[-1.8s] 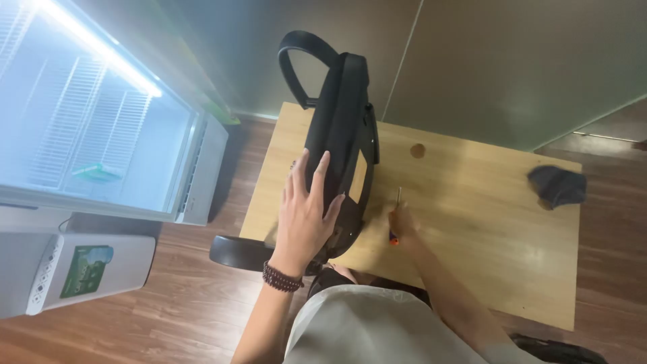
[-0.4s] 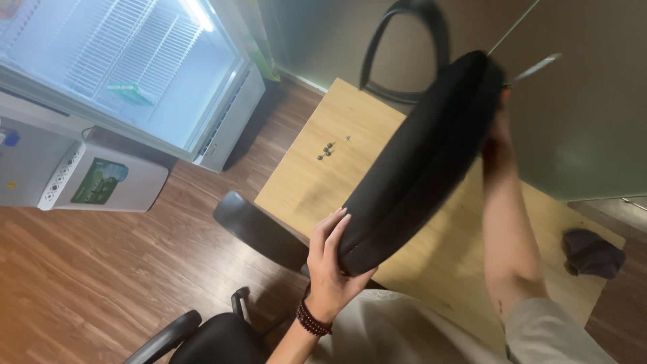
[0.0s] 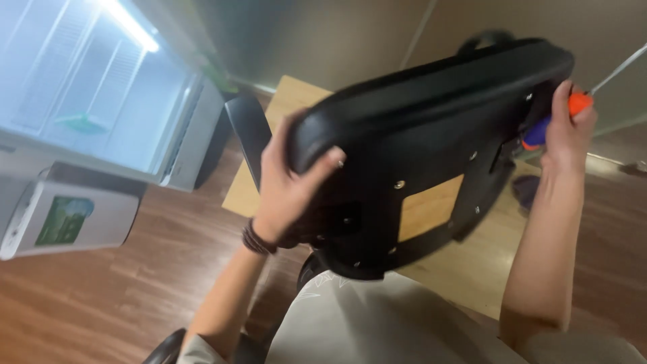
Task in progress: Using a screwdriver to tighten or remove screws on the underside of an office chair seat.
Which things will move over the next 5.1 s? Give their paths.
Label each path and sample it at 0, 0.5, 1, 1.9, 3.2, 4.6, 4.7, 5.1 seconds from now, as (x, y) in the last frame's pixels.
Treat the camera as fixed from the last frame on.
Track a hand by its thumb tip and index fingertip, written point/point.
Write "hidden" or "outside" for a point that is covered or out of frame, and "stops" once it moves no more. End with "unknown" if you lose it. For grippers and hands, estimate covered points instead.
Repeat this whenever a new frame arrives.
black office chair seat with armrests: (420, 162) (472, 205) (459, 209) (453, 208) (488, 211) (485, 216) (479, 217) (475, 217)
orange and blue screwdriver: (578, 104) (644, 194) (603, 198) (577, 199) (414, 149) (401, 147) (391, 148) (391, 155)
left hand: (343, 153)/(314, 111) (411, 80)/(395, 81) (419, 93)/(406, 99) (416, 101)/(397, 108) (378, 154)/(382, 161) (373, 167)/(372, 166) (369, 169)/(368, 166) (364, 171)/(367, 171)
right hand: (569, 82)/(559, 86) (622, 174)/(617, 189) (583, 185)/(583, 189) (561, 188)/(567, 190) (423, 161)/(433, 134) (387, 141)/(412, 120) (381, 142)/(399, 119) (390, 144)/(399, 124)

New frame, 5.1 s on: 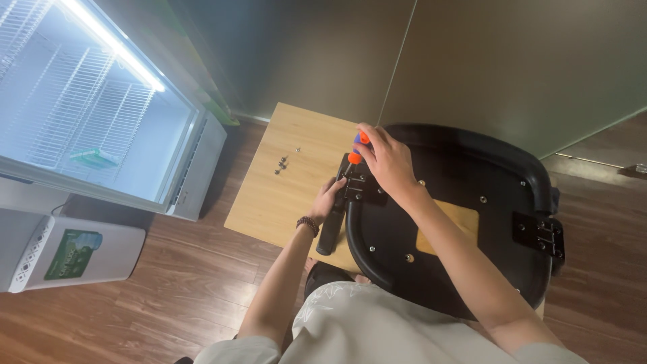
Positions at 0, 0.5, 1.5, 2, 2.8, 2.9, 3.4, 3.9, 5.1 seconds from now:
black office chair seat with armrests: (450, 219) (453, 222) (455, 220) (455, 223) (459, 225) (460, 225) stops
left hand: (343, 179)/(348, 181) (347, 181)/(352, 181) (347, 180)/(342, 177) (350, 180)/(348, 178) (351, 182)/(352, 181) (352, 182)/(353, 181) stops
right hand: (354, 145)/(360, 127) (347, 151)/(343, 126) (363, 134)/(363, 117) (362, 139)/(365, 121) (370, 140)/(367, 126) (373, 140)/(371, 127) (376, 139)/(383, 116) (370, 145)/(371, 135) (371, 151)/(370, 139)

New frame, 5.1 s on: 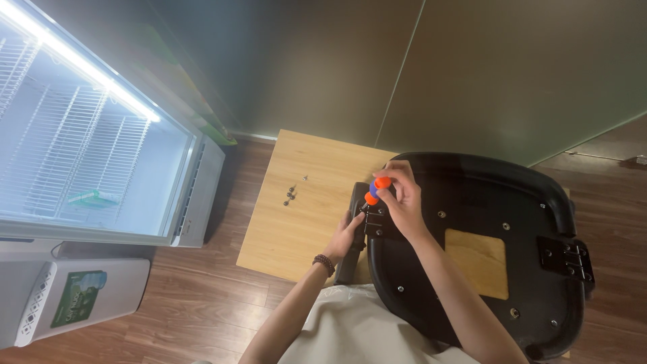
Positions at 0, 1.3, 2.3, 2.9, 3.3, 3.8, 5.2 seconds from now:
right hand: (377, 188)/(375, 176) (382, 184)/(380, 177) (390, 180)/(382, 167) (383, 183)/(380, 170) (386, 184)/(382, 175) (385, 183)/(381, 172) (392, 181)/(382, 174)

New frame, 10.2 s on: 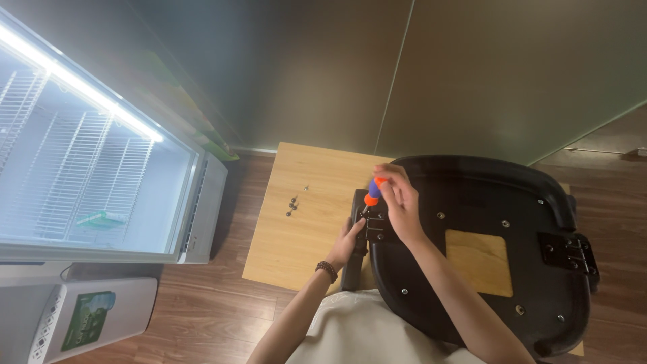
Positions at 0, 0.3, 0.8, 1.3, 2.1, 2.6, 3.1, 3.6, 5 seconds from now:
right hand: (382, 183)/(375, 175) (376, 185)/(376, 177) (375, 189)/(375, 178) (371, 196)/(372, 184) (379, 185)/(379, 175) (369, 195)/(370, 185) (379, 193)/(378, 177) (369, 197)/(365, 181) (375, 193)/(375, 182)

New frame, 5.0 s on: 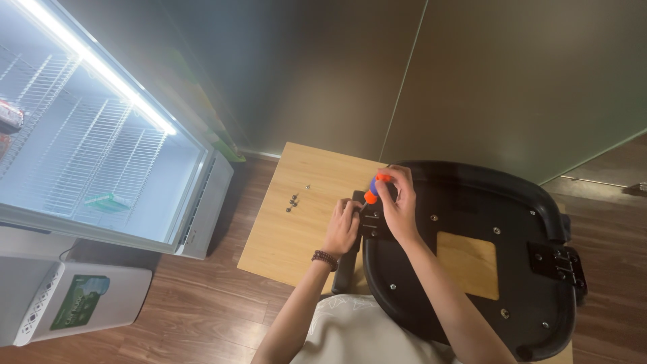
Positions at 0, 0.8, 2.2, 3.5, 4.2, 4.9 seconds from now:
orange and blue screwdriver: (372, 195) (368, 194) (372, 196) (393, 194) (390, 224) (389, 225)
small dark screw: hidden hidden hidden (353, 213) (318, 214) (307, 216)
left hand: (358, 215)/(359, 206) (356, 214)/(360, 204) (355, 217)/(360, 205) (358, 214)/(352, 208) (318, 207)/(316, 208) (310, 215)/(302, 209)
right hand: (378, 183)/(379, 172) (376, 183)/(373, 171) (381, 185)/(378, 169) (418, 177)/(425, 159) (392, 190)/(383, 182) (390, 193)/(381, 183)

